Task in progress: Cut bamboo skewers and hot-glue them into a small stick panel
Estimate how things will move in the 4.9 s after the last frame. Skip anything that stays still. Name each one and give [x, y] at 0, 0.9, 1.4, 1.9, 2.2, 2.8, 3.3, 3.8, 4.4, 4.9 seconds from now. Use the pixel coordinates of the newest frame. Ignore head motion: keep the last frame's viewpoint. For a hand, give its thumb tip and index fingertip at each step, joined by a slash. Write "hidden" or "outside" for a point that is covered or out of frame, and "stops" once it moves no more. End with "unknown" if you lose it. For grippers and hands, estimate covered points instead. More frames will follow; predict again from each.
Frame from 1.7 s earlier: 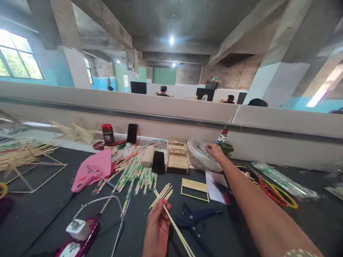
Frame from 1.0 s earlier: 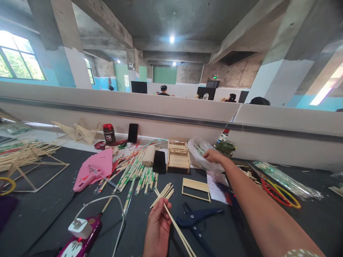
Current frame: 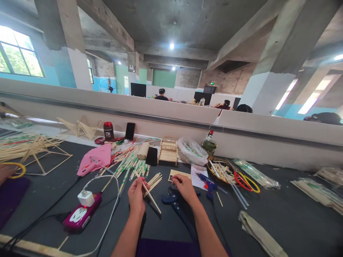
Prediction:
bamboo skewer: [149, 194] [174, 175] [172, 177] [172, 178] [172, 177] [172, 177] [167, 179] [163, 176] [162, 174] [162, 173]
bamboo skewer: [151, 196] [175, 175] [174, 176] [173, 178] [173, 177] [173, 177] [167, 179] [166, 178] [177, 170] [179, 175]
short bamboo stick: hidden hidden hidden hidden hidden [159, 172] [163, 186] [163, 183] [164, 184] [163, 181]
left hand: [144, 177]/[144, 179] [156, 184]/[155, 184] [152, 179]/[152, 183] [155, 183]/[153, 184] [152, 180]/[152, 183] [159, 173]/[159, 172] [167, 175]/[168, 174] [165, 172]/[166, 174] stops
right hand: [174, 179]/[170, 180] [170, 178]/[170, 181] [170, 178]/[170, 183] [170, 177]/[169, 182] [171, 177]/[169, 180] [170, 177]/[169, 181] [165, 182]/[165, 186] [166, 181]/[164, 187] [173, 176]/[173, 176] [188, 178]/[187, 178]

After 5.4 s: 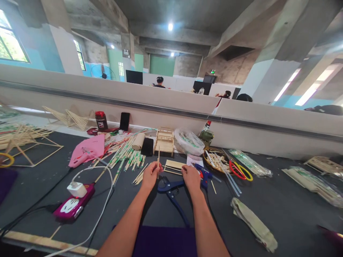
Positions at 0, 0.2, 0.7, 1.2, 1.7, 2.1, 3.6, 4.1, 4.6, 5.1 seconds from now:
blue cutting pliers: [170, 188] [170, 188] [171, 188] [171, 188] [167, 190] hidden [173, 172] [173, 174] [174, 175] [171, 178]
bamboo skewer: [159, 162] [161, 161] [158, 162] [160, 161] [146, 159] [147, 157] [164, 169] [164, 172] [165, 173] [158, 181]
short bamboo stick: [158, 171] [159, 169] [158, 170] [158, 168] [151, 166] [150, 162] [157, 178] [156, 181] [157, 182] [155, 184]
left hand: [161, 168]/[162, 168] [162, 169]/[163, 168] [161, 168]/[161, 167] [160, 169]/[161, 170] [151, 161]/[149, 161] [153, 163]/[152, 162] [160, 176]/[162, 180] [161, 179]/[161, 185] [160, 180]/[162, 185] [161, 182]/[158, 185]
right hand: [184, 170]/[182, 169] [181, 174]/[180, 173] [180, 188]/[178, 184] [180, 189]/[179, 184] [171, 210]/[171, 187] unknown

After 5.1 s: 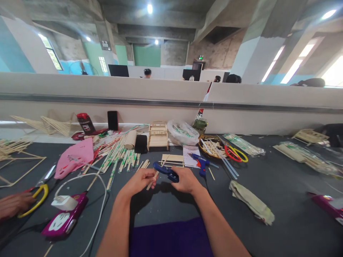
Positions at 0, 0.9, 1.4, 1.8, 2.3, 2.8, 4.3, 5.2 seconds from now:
blue cutting pliers: [168, 173] [166, 172] [161, 180] [162, 186] stops
bamboo skewer: [153, 180] [150, 180] [144, 166] [147, 169] [145, 175] [145, 175] hidden hidden
short bamboo stick: [151, 183] [148, 184] [142, 167] hidden hidden hidden hidden hidden
left hand: [157, 180]/[154, 184] [156, 177]/[155, 178] [143, 167]/[144, 168] [143, 167]/[145, 166] [126, 160]/[127, 158] [136, 158]/[138, 157] [149, 163]/[149, 160] [148, 171]/[148, 175]
right hand: [172, 182]/[170, 176] [170, 180]/[170, 176] [165, 192]/[164, 173] [162, 183]/[163, 175] [161, 165]/[159, 166] [155, 160]/[156, 161] [180, 155]/[178, 156] [171, 153]/[170, 156]

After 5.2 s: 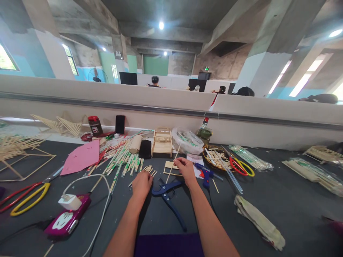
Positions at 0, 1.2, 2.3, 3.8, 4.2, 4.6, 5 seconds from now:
blue cutting pliers: [166, 191] [166, 191] [166, 191] [180, 169] [172, 173] [169, 176] [169, 177]
bamboo skewer: [173, 164] [161, 168] [161, 168] [155, 172] [159, 173] [160, 176] [159, 177]
left hand: [151, 177]/[151, 180] [161, 172]/[162, 170] [162, 174]/[164, 173] [157, 172]/[158, 172] [160, 179]/[161, 180] [160, 182]/[160, 187] [160, 182]/[159, 187]
right hand: [175, 160]/[174, 162] [161, 168]/[160, 167] [160, 169]/[160, 170] [185, 181]/[178, 165] [180, 184]/[172, 168] [178, 186]/[169, 170] [178, 186]/[169, 171]

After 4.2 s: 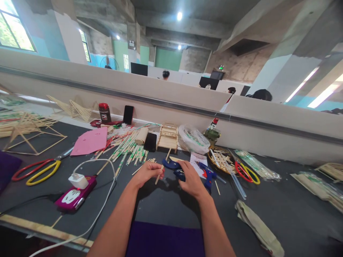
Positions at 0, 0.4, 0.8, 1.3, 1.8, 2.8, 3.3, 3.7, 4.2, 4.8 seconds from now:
blue cutting pliers: [176, 168] [173, 171] [173, 171] [173, 172] [173, 173] [173, 169] [174, 165] [171, 164] stops
bamboo skewer: [163, 166] [164, 169] [163, 169] [164, 170] [159, 174] [159, 172] [160, 163] [157, 164] stops
left hand: [164, 172]/[165, 173] [164, 175]/[163, 179] [164, 174]/[162, 180] [164, 175]/[163, 180] [163, 175]/[161, 180] [165, 171]/[164, 172] [166, 166]/[161, 166] stops
right hand: [182, 180]/[176, 163] [181, 181]/[173, 165] [181, 181]/[173, 166] [180, 182]/[173, 167] [177, 182]/[172, 171] [174, 176]/[173, 172] [172, 172]/[173, 172] stops

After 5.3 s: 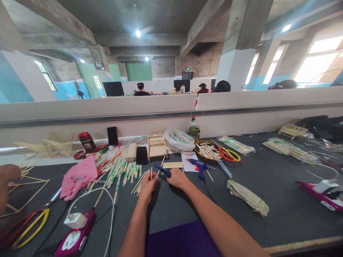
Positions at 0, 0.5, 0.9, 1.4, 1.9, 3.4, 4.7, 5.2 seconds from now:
blue cutting pliers: [164, 171] [164, 172] [165, 172] [166, 174] [169, 172] [170, 186] [169, 192] [169, 192]
bamboo skewer: [151, 174] [152, 175] [151, 175] [153, 175] [153, 175] [167, 173] [159, 169] [160, 177]
left hand: [160, 176]/[156, 176] [159, 177]/[157, 176] [160, 177]/[156, 176] [161, 174]/[157, 177] [161, 173]/[160, 175] [165, 177]/[166, 179] [157, 172]/[159, 178] [164, 177]/[165, 184]
right hand: [168, 178]/[169, 178] [168, 179]/[170, 178] [167, 178]/[169, 177] [170, 180]/[170, 177] [174, 182]/[169, 169] [172, 174]/[169, 166] [175, 168]/[173, 166] [169, 175]/[164, 172]

